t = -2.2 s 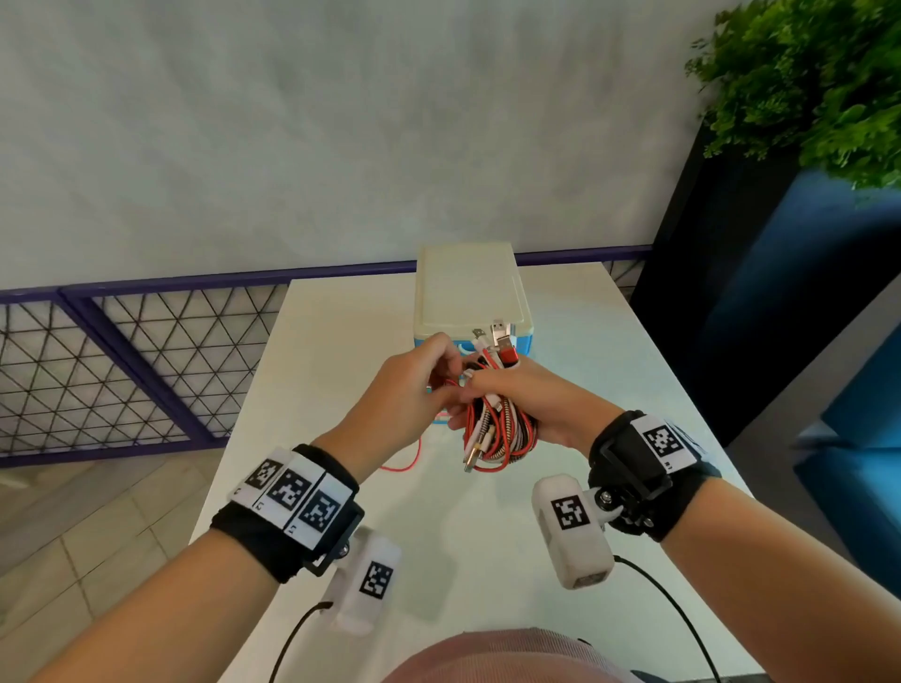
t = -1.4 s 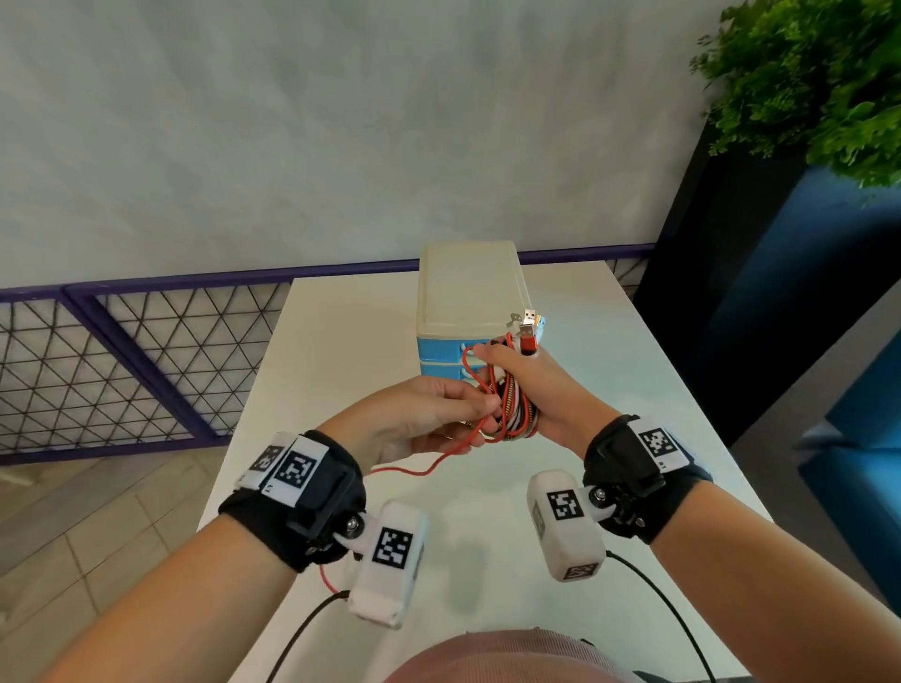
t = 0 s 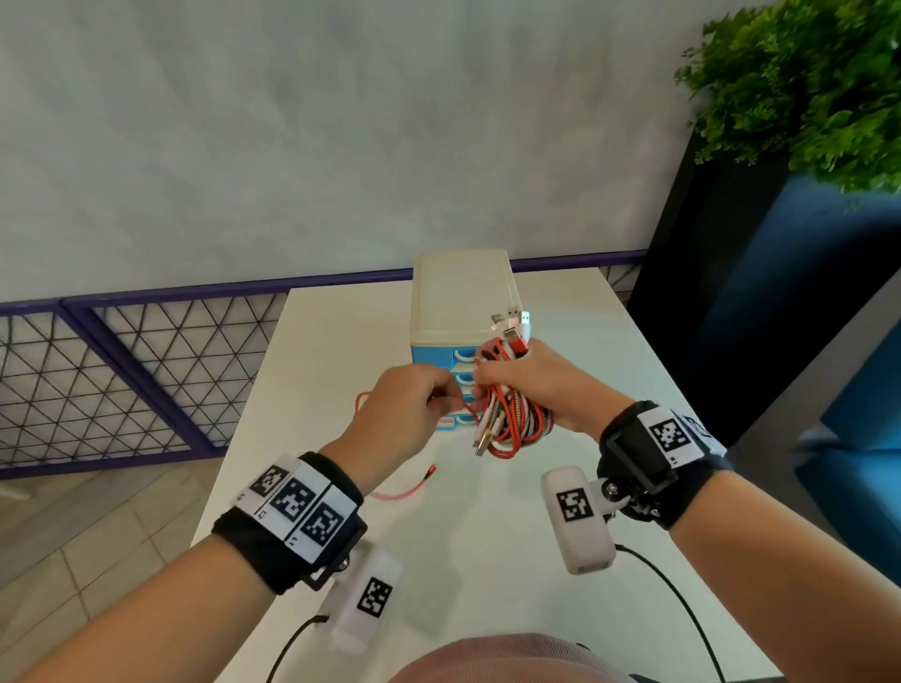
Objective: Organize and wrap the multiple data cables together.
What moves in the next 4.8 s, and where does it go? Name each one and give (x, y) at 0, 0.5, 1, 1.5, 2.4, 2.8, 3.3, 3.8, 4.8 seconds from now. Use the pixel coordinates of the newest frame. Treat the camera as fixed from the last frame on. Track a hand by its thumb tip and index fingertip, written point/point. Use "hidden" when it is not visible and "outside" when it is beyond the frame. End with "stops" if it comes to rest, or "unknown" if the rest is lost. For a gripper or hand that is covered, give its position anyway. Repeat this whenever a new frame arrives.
bundle of red, white and black data cables: (512, 399) (517, 401) (505, 400) (522, 383) (500, 414) (514, 395) (503, 400) (543, 371) (507, 405)
left hand: (454, 399)/(462, 403) (431, 367)/(422, 405) (498, 397)/(502, 413) (476, 401)/(474, 420) (459, 386)/(458, 392) (426, 388)/(440, 396) (481, 394)/(482, 403) (445, 448)/(447, 463) (451, 398)/(465, 368)
right hand: (472, 375)/(473, 377) (482, 383)/(483, 383) (462, 341)/(463, 382) (493, 363)/(492, 357) (461, 401)/(456, 388) (479, 376)/(484, 371) (461, 354)/(455, 361) (514, 344)/(519, 344) (470, 389)/(467, 390)

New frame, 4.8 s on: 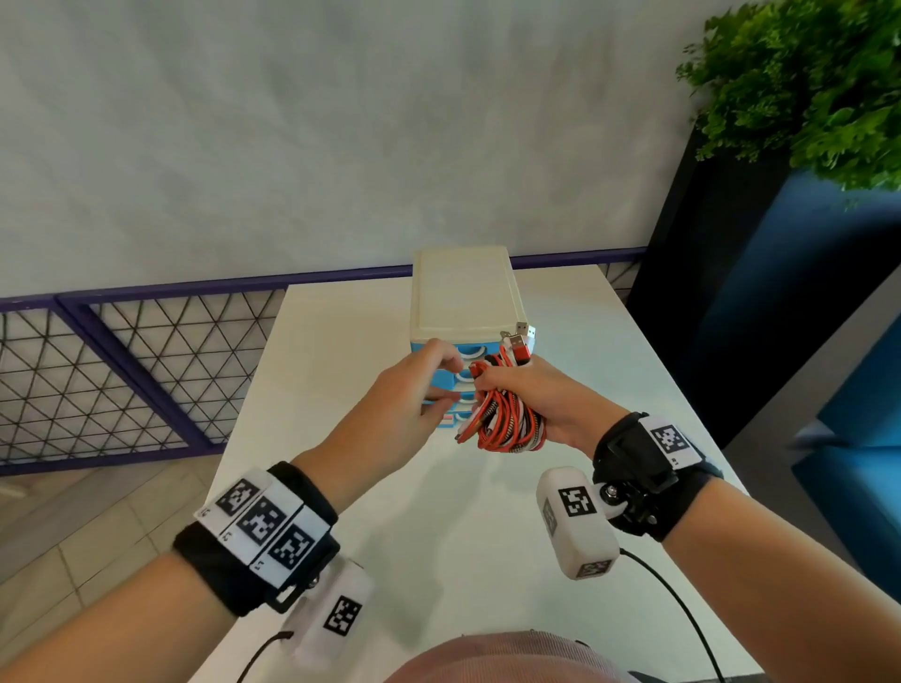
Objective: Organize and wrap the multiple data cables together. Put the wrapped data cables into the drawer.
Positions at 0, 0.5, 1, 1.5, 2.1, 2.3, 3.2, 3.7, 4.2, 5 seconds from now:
bundle of red, white and black data cables: (508, 403) (483, 463) (491, 475) (477, 456) (482, 468) (479, 457) (464, 449) (467, 406) (461, 376) (493, 345)
blue plastic drawer with white handle: (470, 352) (470, 352) (470, 352) (470, 352) (470, 352) (470, 352) (470, 352) (470, 352) (470, 352) (475, 395)
left hand: (452, 396)/(466, 365) (469, 461)/(507, 391) (486, 477)/(516, 406) (469, 446)/(477, 415) (477, 460)/(480, 440) (470, 481)/(464, 435) (464, 482)/(456, 468) (481, 442)/(464, 430) (427, 322)/(437, 324) (391, 369)/(428, 395)
right hand: (471, 386)/(468, 388) (457, 428)/(447, 426) (461, 446)/(447, 443) (440, 397)/(426, 412) (491, 344)/(440, 393) (473, 350)/(453, 407) (470, 458)/(465, 431) (467, 429)/(471, 400) (491, 382)/(483, 364) (515, 374)/(505, 347)

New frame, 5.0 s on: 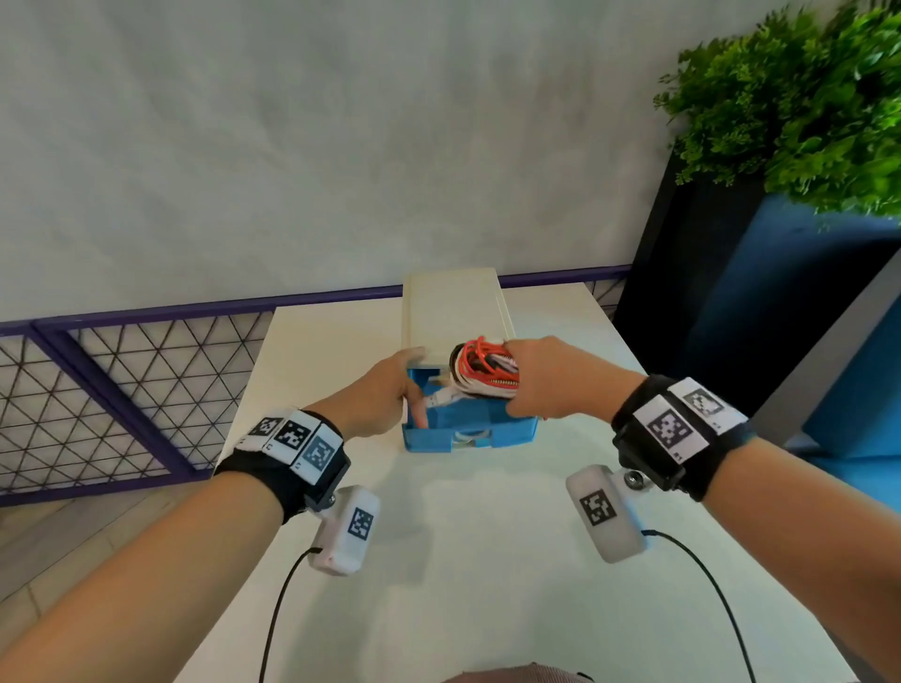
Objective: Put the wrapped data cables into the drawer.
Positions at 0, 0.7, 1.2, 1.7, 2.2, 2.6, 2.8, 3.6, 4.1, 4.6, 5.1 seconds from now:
bundle of red, white and black data cables: (486, 370) (457, 392) (452, 392) (486, 396) (455, 397) (449, 395) (447, 390) (456, 391) (444, 398) (457, 393) (451, 385)
left hand: (383, 396)/(421, 422) (464, 423)/(443, 401) (442, 403)/(441, 382) (427, 402)/(440, 376) (422, 403)/(429, 386) (431, 404)/(430, 400) (429, 404)/(426, 381) (423, 402)/(439, 366) (459, 450)/(454, 367) (448, 440)/(444, 364) (443, 424)/(439, 371)
right hand: (509, 400)/(498, 372) (492, 415)/(497, 388) (459, 418)/(454, 363) (436, 407)/(448, 372) (474, 424)/(468, 412) (460, 412)/(450, 390) (454, 409)/(443, 384) (462, 413)/(440, 383) (454, 403)/(448, 396) (474, 404)/(437, 398) (464, 390)/(449, 386)

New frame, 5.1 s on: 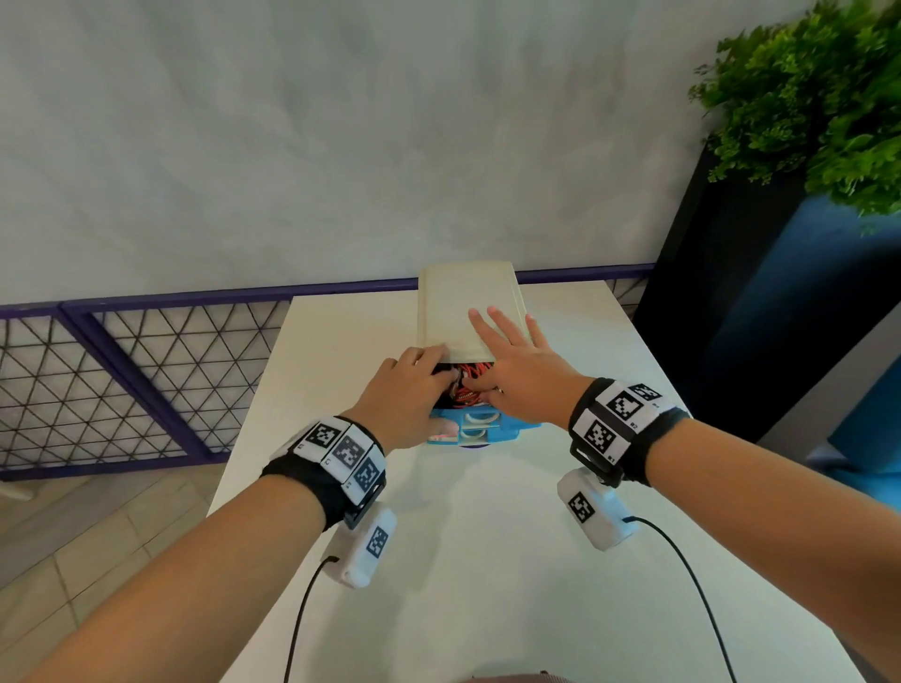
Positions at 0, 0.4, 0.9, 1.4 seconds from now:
blue plastic drawer with white handle: (476, 411) (479, 408) (478, 402) (474, 372)
left hand: (458, 423)/(455, 368) (455, 413)/(451, 371) (452, 402)/(453, 358) (439, 360)/(446, 357)
right hand: (480, 389)/(465, 384) (508, 380)/(465, 379) (486, 403)/(470, 347) (499, 366)/(479, 344)

